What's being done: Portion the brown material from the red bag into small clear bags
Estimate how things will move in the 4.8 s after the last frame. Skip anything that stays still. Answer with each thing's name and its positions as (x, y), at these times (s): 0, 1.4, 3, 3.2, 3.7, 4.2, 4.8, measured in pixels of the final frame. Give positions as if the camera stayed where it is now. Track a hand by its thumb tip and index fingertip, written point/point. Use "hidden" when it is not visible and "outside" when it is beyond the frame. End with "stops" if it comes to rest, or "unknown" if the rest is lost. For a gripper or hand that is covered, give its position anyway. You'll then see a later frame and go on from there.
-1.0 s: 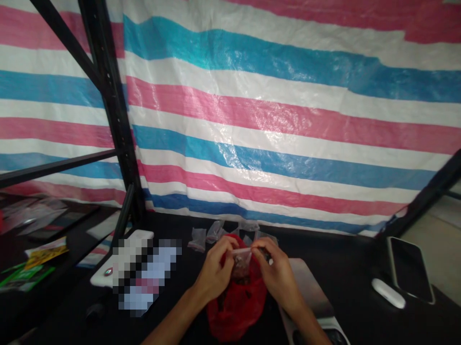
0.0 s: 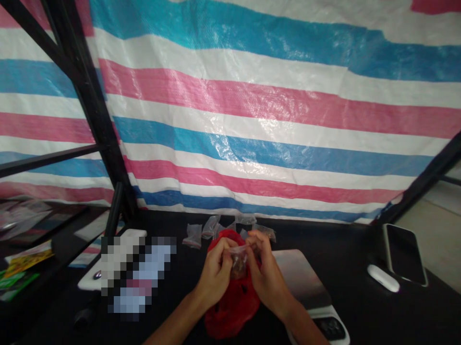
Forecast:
red plastic bag of brown material: (232, 301) (232, 301) (232, 301) (232, 301) (226, 289) (222, 281) (223, 273)
small clear zip bag: (238, 262) (244, 261) hidden (277, 238) stops
small clear zip bag: hidden hidden (246, 226) (225, 242) (179, 318) (215, 320) (210, 299)
left hand: (230, 245)/(235, 260) (242, 250)/(242, 255) (231, 244)/(232, 233) (230, 237)/(235, 236) (203, 288)/(200, 292) (223, 309)/(212, 304) (216, 296)/(207, 300)
right hand: (247, 246)/(247, 232) (246, 247)/(251, 236) (258, 238)/(255, 235) (238, 260)/(232, 258) (244, 268)/(227, 259) (244, 294)/(220, 276) (236, 285)/(223, 281)

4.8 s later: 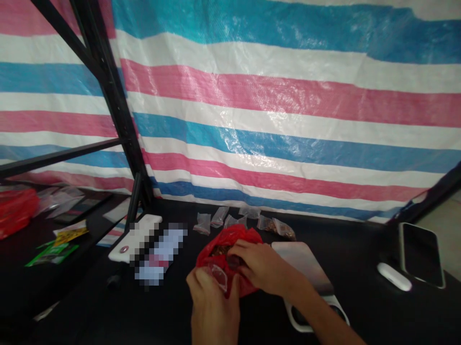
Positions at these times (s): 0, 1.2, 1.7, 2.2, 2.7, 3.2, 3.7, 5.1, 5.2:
red plastic bag of brown material: (229, 257) (237, 266) (233, 266) stops
small clear zip bag: (218, 278) (204, 243) (196, 240) (230, 245) (229, 250) (222, 242) (222, 243) (218, 238) (217, 237)
small clear scoop cup: (233, 260) (236, 255) (233, 253) (249, 241) (236, 245) (246, 234) (247, 253) (235, 260) (234, 260)
left hand: (223, 276)/(214, 278) (216, 251)/(218, 244) (208, 236)/(205, 230) (233, 242)/(235, 242) (238, 252)/(238, 238) (228, 237)/(229, 237) (221, 247)/(225, 245) (230, 235)/(227, 236) (229, 234)/(227, 236)
right hand: (241, 268)/(229, 264) (243, 264)/(230, 250) (242, 261)/(232, 249) (257, 255)/(249, 240) (245, 250)/(229, 240) (253, 242)/(242, 231) (254, 260)/(244, 252) (240, 268)/(231, 257) (238, 269)/(229, 258)

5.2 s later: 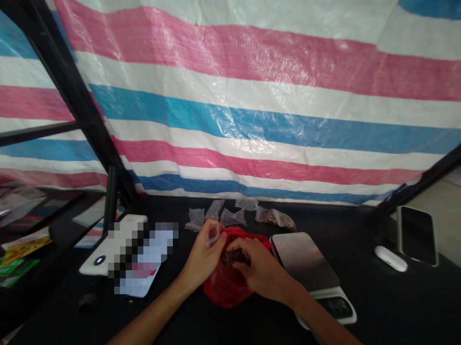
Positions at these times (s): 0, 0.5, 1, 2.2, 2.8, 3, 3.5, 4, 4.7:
small clear zip bag: (212, 235) (206, 232) (223, 243) (223, 244) (219, 245) (216, 242) (216, 242) (214, 236) (211, 231)
small clear scoop cup: (233, 257) (234, 244) (233, 240) (250, 249) (251, 251) (245, 251) (234, 255) (229, 256) (233, 254)
left hand: (227, 230)/(224, 233) (219, 226)/(218, 225) (232, 245)/(233, 236) (225, 245)/(226, 244) (224, 239)/(224, 239) (221, 239)/(221, 239) (224, 236)/(223, 236) (223, 234)/(221, 234) (221, 229)/(217, 227)
right hand: (239, 267)/(227, 256) (238, 248)/(237, 239) (241, 247)/(231, 244) (260, 255)/(244, 250) (261, 249)/(247, 241) (253, 258)/(241, 247) (244, 260)/(231, 251) (237, 262)/(221, 255) (240, 268)/(223, 254)

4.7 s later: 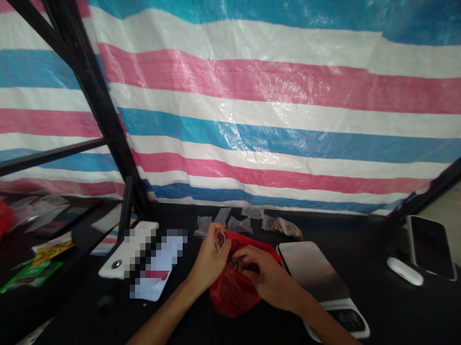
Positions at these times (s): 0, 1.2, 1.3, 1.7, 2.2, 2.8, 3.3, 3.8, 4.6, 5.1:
red plastic bag of brown material: (238, 277) (238, 277) (238, 277) (238, 277) (238, 277) (238, 277) (245, 278) (243, 274) (248, 267) (246, 267)
small clear zip bag: (220, 240) (230, 254) (230, 255) (229, 251) (219, 242) (243, 250) (318, 271) (316, 269) (309, 264) (277, 256)
small clear scoop cup: (241, 264) (241, 249) (238, 252) (245, 245) (241, 262) (244, 263) stops
left hand: (229, 238)/(225, 236) (252, 268)/(245, 250) (252, 267)/(245, 249) (252, 263)/(240, 247) (226, 240)/(220, 226) (252, 270)/(247, 241) (238, 248)/(244, 243) (221, 236)/(210, 233) (218, 246)/(215, 221) (222, 252)/(224, 230)
right hand: (248, 277)/(232, 263) (252, 258)/(233, 247) (250, 259)/(235, 244) (253, 251)/(245, 242) (245, 269)/(238, 250) (258, 246)/(253, 246) (305, 243)/(299, 236) (316, 254)/(308, 236) (306, 276)/(298, 249) (270, 265)/(258, 240)

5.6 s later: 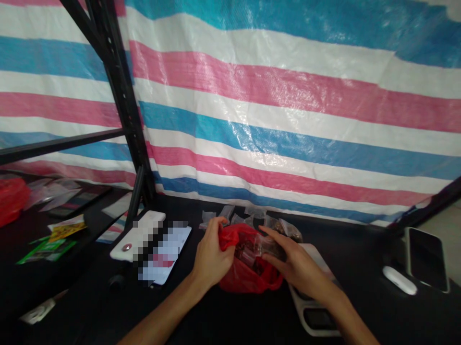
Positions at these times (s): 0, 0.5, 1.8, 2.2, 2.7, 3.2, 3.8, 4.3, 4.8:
small clear zip bag: (269, 247) (305, 258) (305, 257) (282, 255) (275, 253) (278, 255) (306, 255) (292, 253) (290, 251)
right hand: (265, 255)/(259, 227) (316, 251)/(312, 233) (303, 261)/(302, 245) (278, 257)/(272, 242) (275, 257)/(265, 244) (277, 259)/(269, 241) (304, 251)/(297, 244) (292, 255)/(286, 255) (278, 242)/(274, 244)

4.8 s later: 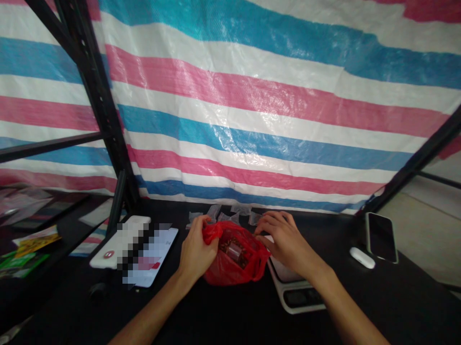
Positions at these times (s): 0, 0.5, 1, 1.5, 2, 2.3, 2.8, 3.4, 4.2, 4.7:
small clear zip bag: (269, 241) (288, 251) (288, 247) (278, 243) (266, 235) (221, 240) (202, 235) (220, 239) (222, 241) (292, 248)
small clear scoop cup: (234, 250) (234, 250) (234, 250) (234, 250) (234, 250) (234, 250) (225, 247) (231, 231) (232, 241) (232, 248)
left hand: (212, 233)/(212, 221) (209, 235)/(209, 218) (217, 251)/(225, 242) (222, 244)/(228, 243) (238, 254)/(241, 240) (229, 241)/(225, 219) (211, 230)/(206, 222) (226, 238)/(226, 227) (224, 241)/(231, 228) (216, 235)/(222, 232)
right hand: (259, 234)/(255, 237) (275, 227)/(269, 218) (284, 253)/(279, 231) (273, 237)/(268, 232) (264, 238)/(263, 220) (233, 242)/(230, 220) (232, 252)/(217, 245) (237, 235)/(227, 224) (222, 254)/(219, 239) (294, 250)/(286, 238)

